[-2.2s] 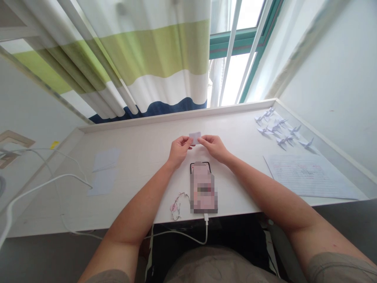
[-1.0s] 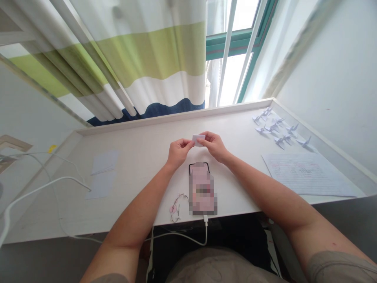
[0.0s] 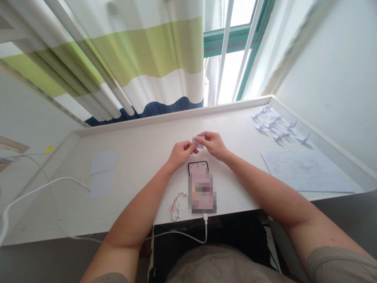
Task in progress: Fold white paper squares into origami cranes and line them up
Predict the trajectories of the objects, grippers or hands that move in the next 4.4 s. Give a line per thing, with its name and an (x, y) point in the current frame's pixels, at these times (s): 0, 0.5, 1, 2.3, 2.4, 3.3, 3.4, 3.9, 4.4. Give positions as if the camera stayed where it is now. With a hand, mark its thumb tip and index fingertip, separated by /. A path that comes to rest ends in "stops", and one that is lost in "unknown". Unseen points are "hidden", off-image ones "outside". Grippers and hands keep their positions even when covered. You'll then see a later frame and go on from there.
left hand: (200, 143)/(197, 150) (198, 141)/(196, 146) (195, 138)/(190, 140) (197, 142)/(194, 147) (200, 145)/(195, 150) (202, 148)/(199, 152) (202, 147)/(197, 152) (202, 147)/(195, 150) (203, 149)/(199, 155)

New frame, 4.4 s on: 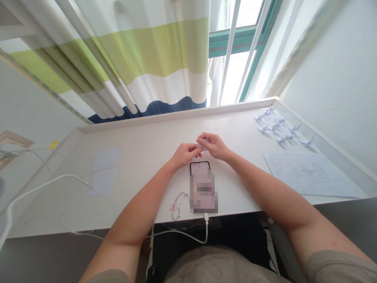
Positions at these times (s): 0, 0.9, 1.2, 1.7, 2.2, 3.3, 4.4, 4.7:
small folded white paper: (201, 147) (197, 138) (199, 141) (196, 143) (196, 143) (199, 143) (199, 141) (198, 138)
left hand: (205, 149)/(201, 155) (200, 140)/(197, 152) (202, 144)/(199, 151) (195, 144)/(197, 145) (197, 140)/(197, 143) (199, 138)/(197, 145) (202, 143)/(196, 150) (198, 141)/(194, 148)
right hand: (196, 140)/(198, 144) (200, 133)/(201, 142) (200, 133)/(201, 141) (196, 142)/(193, 142) (196, 139)/(194, 140) (200, 134)/(200, 142) (197, 135)/(201, 140) (201, 133)/(199, 133)

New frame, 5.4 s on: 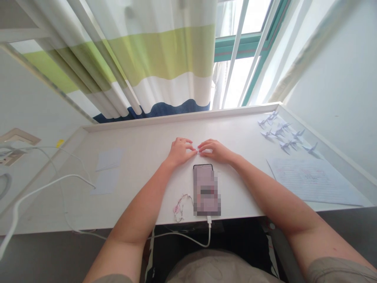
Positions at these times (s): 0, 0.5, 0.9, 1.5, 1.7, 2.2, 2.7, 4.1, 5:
right hand: (200, 154)/(197, 155) (199, 148)/(197, 150) (199, 150)/(198, 152) (201, 150)/(200, 153) (200, 149)/(200, 153) (199, 149)/(201, 151) (199, 148)/(201, 147) (198, 149)/(198, 149) (201, 150)/(199, 152)

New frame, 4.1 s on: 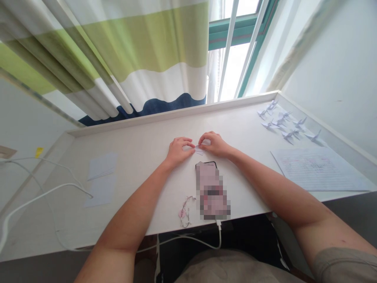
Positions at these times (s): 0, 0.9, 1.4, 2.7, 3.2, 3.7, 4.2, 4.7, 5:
small folded white paper: (199, 149) (200, 150) (198, 148) (202, 151) (203, 153) (204, 152) (204, 151) stops
left hand: (193, 150)/(194, 148) (194, 150)/(197, 152) (188, 147)/(194, 149) (200, 156)/(204, 156) (201, 153)/(204, 154) stops
right hand: (199, 146)/(198, 146) (202, 147)/(199, 150) (202, 148)/(198, 145) (204, 150)/(203, 150) (204, 148)/(205, 150) (205, 147)/(204, 150) (205, 147)/(205, 150) (209, 141)/(207, 142) (206, 145)/(206, 147)

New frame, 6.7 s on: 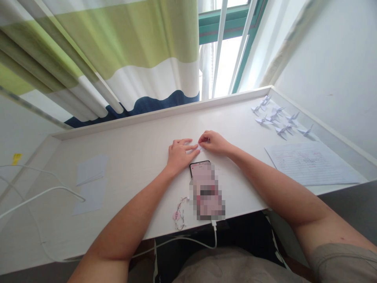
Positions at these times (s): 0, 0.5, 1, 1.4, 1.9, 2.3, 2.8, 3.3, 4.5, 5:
small folded white paper: (199, 149) (198, 149) (197, 148) (197, 148) (198, 149) (198, 148) (199, 147) (200, 145) (198, 144) (194, 139)
left hand: (198, 150)/(198, 148) (194, 147)/(195, 144) (194, 143)/(195, 143) (193, 143)/(195, 143) (195, 148)/(196, 146) (194, 147)/(196, 147) (199, 150)/(198, 151) (200, 151)/(201, 153) (194, 146)/(192, 144) (200, 140)/(195, 139)
right hand: (201, 144)/(198, 146) (199, 144)/(198, 145) (199, 144)/(198, 145) (199, 144)/(198, 145) (199, 143)/(198, 144) (199, 143)/(198, 145) (200, 143)/(198, 144) (206, 141)/(201, 142) (197, 145)/(196, 141) (195, 138)/(199, 143)

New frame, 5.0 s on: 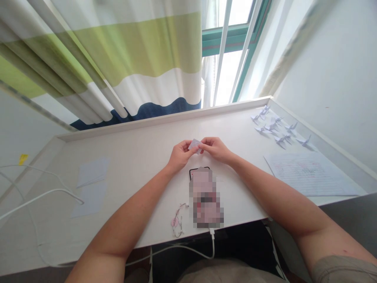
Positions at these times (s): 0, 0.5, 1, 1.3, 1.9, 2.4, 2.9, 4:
left hand: (200, 146)/(196, 145) (199, 144)/(195, 150) (194, 140)/(195, 150) (199, 146)/(196, 149) (197, 143)/(197, 149) (196, 144)/(195, 145) (196, 142)/(194, 148) (200, 146)/(194, 154)
right hand: (196, 145)/(199, 149) (194, 145)/(198, 150) (195, 145)/(199, 149) (195, 147)/(200, 150) (192, 150)/(198, 149) (193, 151)/(198, 147) (193, 146)/(198, 152) (197, 143)/(198, 138)

